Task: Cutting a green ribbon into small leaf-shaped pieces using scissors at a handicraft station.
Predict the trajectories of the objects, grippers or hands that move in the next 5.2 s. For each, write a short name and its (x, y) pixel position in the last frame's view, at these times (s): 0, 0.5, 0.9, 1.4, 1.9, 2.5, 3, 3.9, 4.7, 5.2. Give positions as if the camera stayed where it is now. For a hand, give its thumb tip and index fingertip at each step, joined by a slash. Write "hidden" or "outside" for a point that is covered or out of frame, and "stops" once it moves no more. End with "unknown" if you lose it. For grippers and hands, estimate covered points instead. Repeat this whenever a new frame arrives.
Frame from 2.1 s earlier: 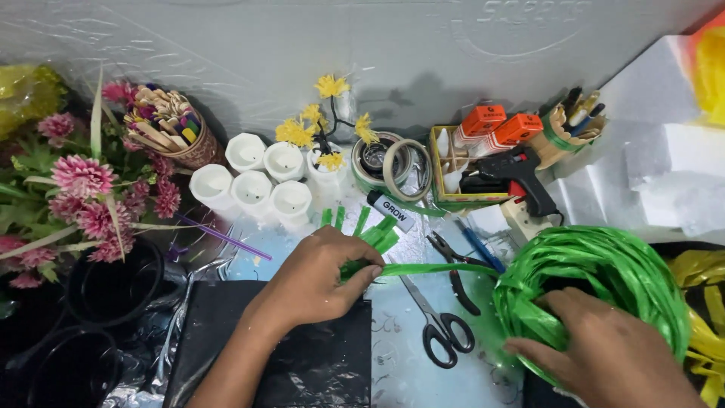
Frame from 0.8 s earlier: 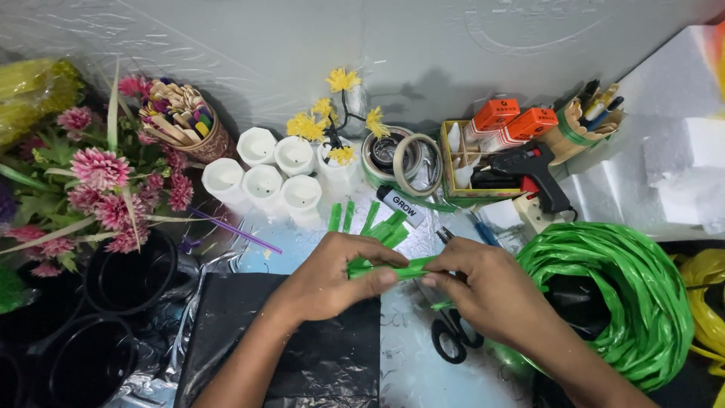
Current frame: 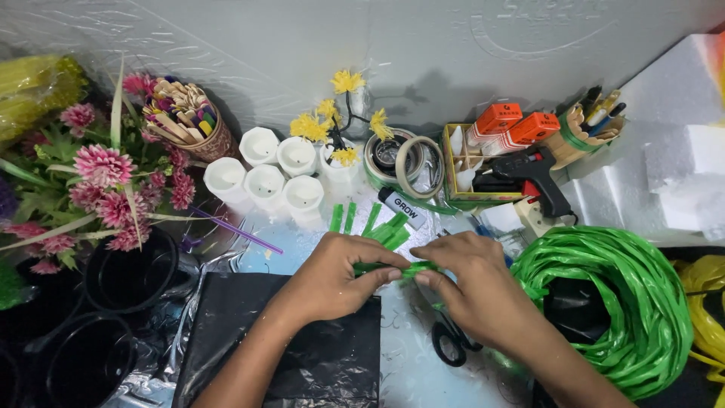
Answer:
green ribbon roll: (598, 306) (598, 306) (598, 306) (598, 306) (598, 306) (598, 306) (598, 306) (598, 306) (615, 294) (548, 266)
black-handled scissors: (446, 329) (446, 329) (446, 329) (439, 316) (435, 341) (428, 313) (426, 308) (433, 323) (456, 337) (456, 337)
green ribbon strip: (408, 270) (406, 272) (418, 258) (419, 260) (418, 257) (417, 262) (414, 263) (381, 236) hidden hidden
left hand: (399, 271)/(410, 268) (420, 285)/(413, 251) (383, 260)/(404, 255) (400, 256)/(399, 262) (403, 254)/(402, 253) (406, 257)/(408, 262) (404, 258)/(406, 262) (387, 244)/(388, 228) (403, 256)/(399, 216) (452, 284)/(443, 273)
right hand: (419, 277)/(413, 252) (431, 274)/(422, 274) (423, 299)/(428, 269) (447, 350)/(459, 317) (441, 370)/(437, 345) (421, 329)/(413, 312) (416, 321)/(416, 306) (435, 362)/(438, 326) (527, 332)/(543, 261) (555, 320)/(584, 241)

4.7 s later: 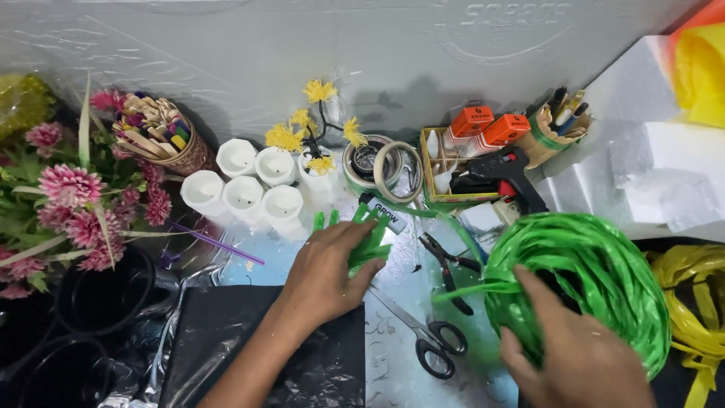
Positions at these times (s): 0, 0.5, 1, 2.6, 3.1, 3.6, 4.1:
green ribbon roll: (575, 289) (505, 264) (480, 254) hidden hidden (664, 319) (664, 319)
long green ribbon strand: hidden hidden hidden (332, 217) (333, 231) (355, 267) (352, 288)
left hand: (382, 261)/(377, 221) (425, 287)/(416, 276) (441, 291)/(434, 292) (285, 216)/(297, 212) (345, 234)/(351, 229) (403, 259)/(407, 251) (398, 289)/(415, 262)
right hand: (506, 329)/(519, 258) (528, 316)/(552, 238) (485, 306)/(506, 253) (700, 294)/(707, 258) unknown

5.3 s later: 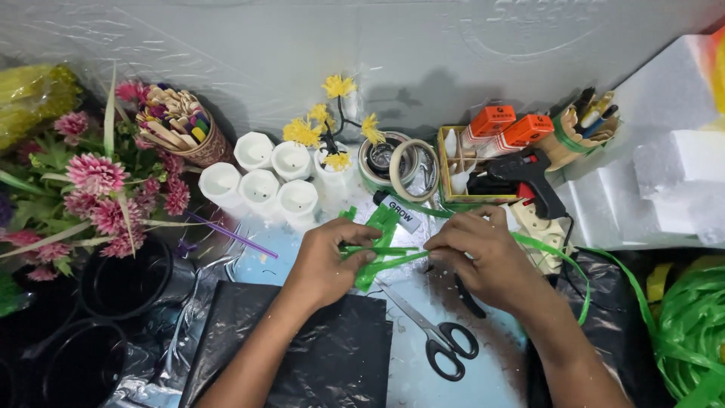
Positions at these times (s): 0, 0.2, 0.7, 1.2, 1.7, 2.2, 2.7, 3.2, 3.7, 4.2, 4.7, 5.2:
black-handled scissors: (434, 333) (434, 333) (434, 333) (434, 333) (434, 333) (434, 333) (434, 333) (434, 333) (434, 333) (442, 334) (473, 356) (468, 322)
long green ribbon strand: (401, 255) (403, 248) (405, 252) (406, 240) (411, 243) (414, 241) (415, 241) (419, 258) (430, 257) (429, 267) stops
left hand: (372, 251)/(379, 232) (378, 257)/(385, 234) (378, 265)/(392, 238) (348, 255)/(370, 225) (389, 249)/(394, 233) (382, 246)/(392, 228) (379, 250)/(396, 223) (418, 266)/(421, 247) (415, 261)/(417, 266) (413, 266)/(415, 276) (412, 264)/(415, 276) (415, 268)/(416, 283)
right hand: (429, 254)/(429, 248) (426, 253)/(421, 238) (432, 253)/(424, 239) (449, 239)/(447, 237) (442, 243)/(445, 242) (449, 243)/(438, 229) (446, 240)/(436, 228) (436, 255)/(435, 256) (454, 310)/(458, 295) (451, 361)/(446, 318) (488, 400)/(476, 360) (465, 347)/(461, 320)

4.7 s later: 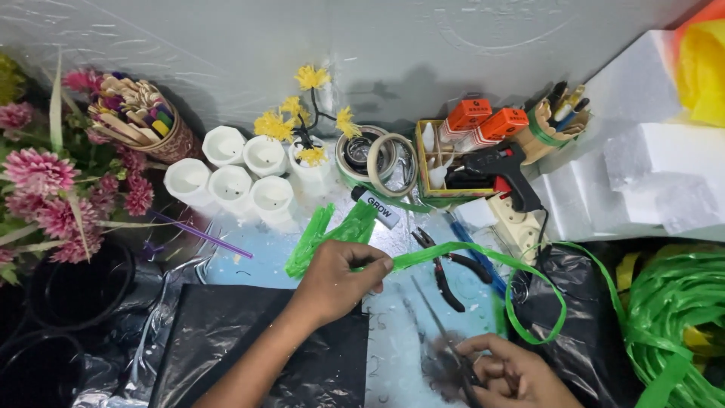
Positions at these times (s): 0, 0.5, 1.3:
black-handled scissors: (452, 349) (447, 316) (433, 309)
right hand: (467, 392)/(455, 353) (444, 341)/(440, 314) (429, 331)/(424, 306)

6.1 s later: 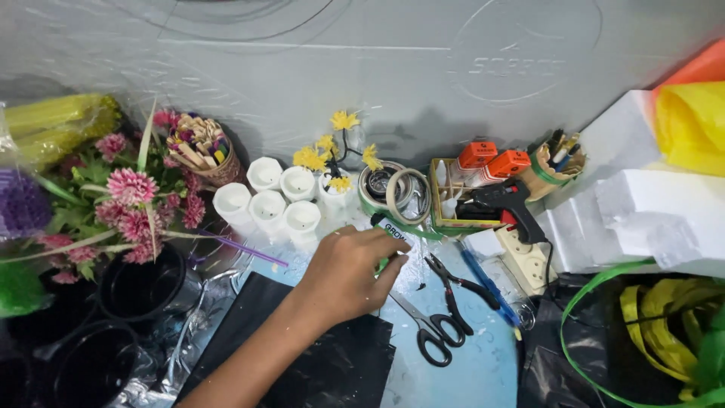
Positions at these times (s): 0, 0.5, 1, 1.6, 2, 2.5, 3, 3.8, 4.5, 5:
bunch of cut green ribbon strips: (381, 261) (381, 261) (381, 261) (381, 261) (366, 247) (374, 246) (377, 250) (376, 252) (495, 250) (536, 263)
short green ribbon piece: hidden hidden hidden hidden hidden (387, 224) (417, 236) (413, 251) hidden hidden
black plastic sheet: (297, 349) (297, 349) (297, 349) (285, 346) (277, 332) stops
left hand: (398, 258)/(411, 249) (373, 236)/(385, 232) (374, 217)/(382, 210) (418, 176)/(430, 177) (365, 210)/(374, 203) (359, 217)/(361, 222) (378, 277)/(384, 238) (349, 255)/(365, 235) (458, 240)/(467, 243) (557, 273)/(586, 229)

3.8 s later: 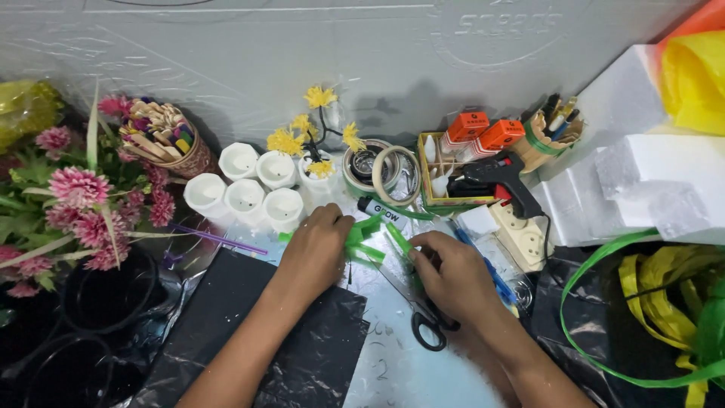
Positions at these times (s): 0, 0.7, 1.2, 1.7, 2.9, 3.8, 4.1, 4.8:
bunch of cut green ribbon strips: (360, 241) (486, 232) (529, 246) (489, 236) stops
short green ribbon piece: (399, 239) hidden hidden (402, 228) (400, 262) (414, 251) (413, 248) (406, 256)
left hand: (332, 246)/(348, 224) (446, 224)/(455, 228) (553, 257)/(583, 208) (408, 231)/(401, 250) (397, 241)/(397, 242) (409, 252)/(405, 248) (411, 251)/(406, 241) (403, 246)/(398, 243)
right hand: (417, 251)/(410, 242) (400, 286)/(402, 281) (409, 268)/(426, 283) (416, 242)/(414, 243) (407, 252)/(413, 254) (419, 243)/(421, 244) (416, 249)/(419, 250) (413, 250)/(418, 252)

